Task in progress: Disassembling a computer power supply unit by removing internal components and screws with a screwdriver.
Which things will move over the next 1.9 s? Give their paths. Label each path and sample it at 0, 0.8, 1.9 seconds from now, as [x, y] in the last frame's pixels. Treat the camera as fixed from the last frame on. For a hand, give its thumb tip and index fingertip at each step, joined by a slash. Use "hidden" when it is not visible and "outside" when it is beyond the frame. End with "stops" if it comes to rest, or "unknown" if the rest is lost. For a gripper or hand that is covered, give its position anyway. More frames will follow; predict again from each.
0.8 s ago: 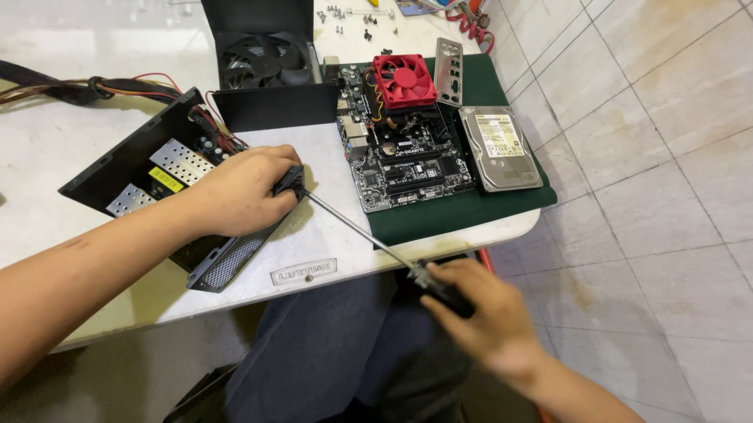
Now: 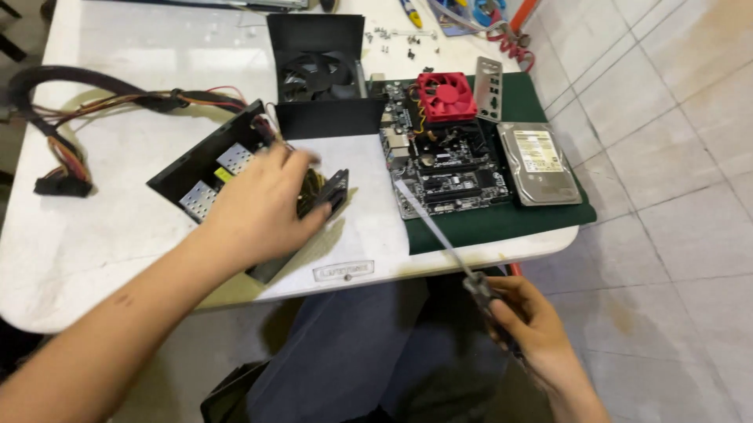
black-handled screwdriver: [460, 264] [414, 248] [392, 231]
left hand: [327, 207]/[315, 164] [305, 223]/[316, 194] [299, 237]/[291, 219]
right hand: [489, 300]/[484, 285] [441, 297]/[442, 274] [408, 280]/[407, 257]

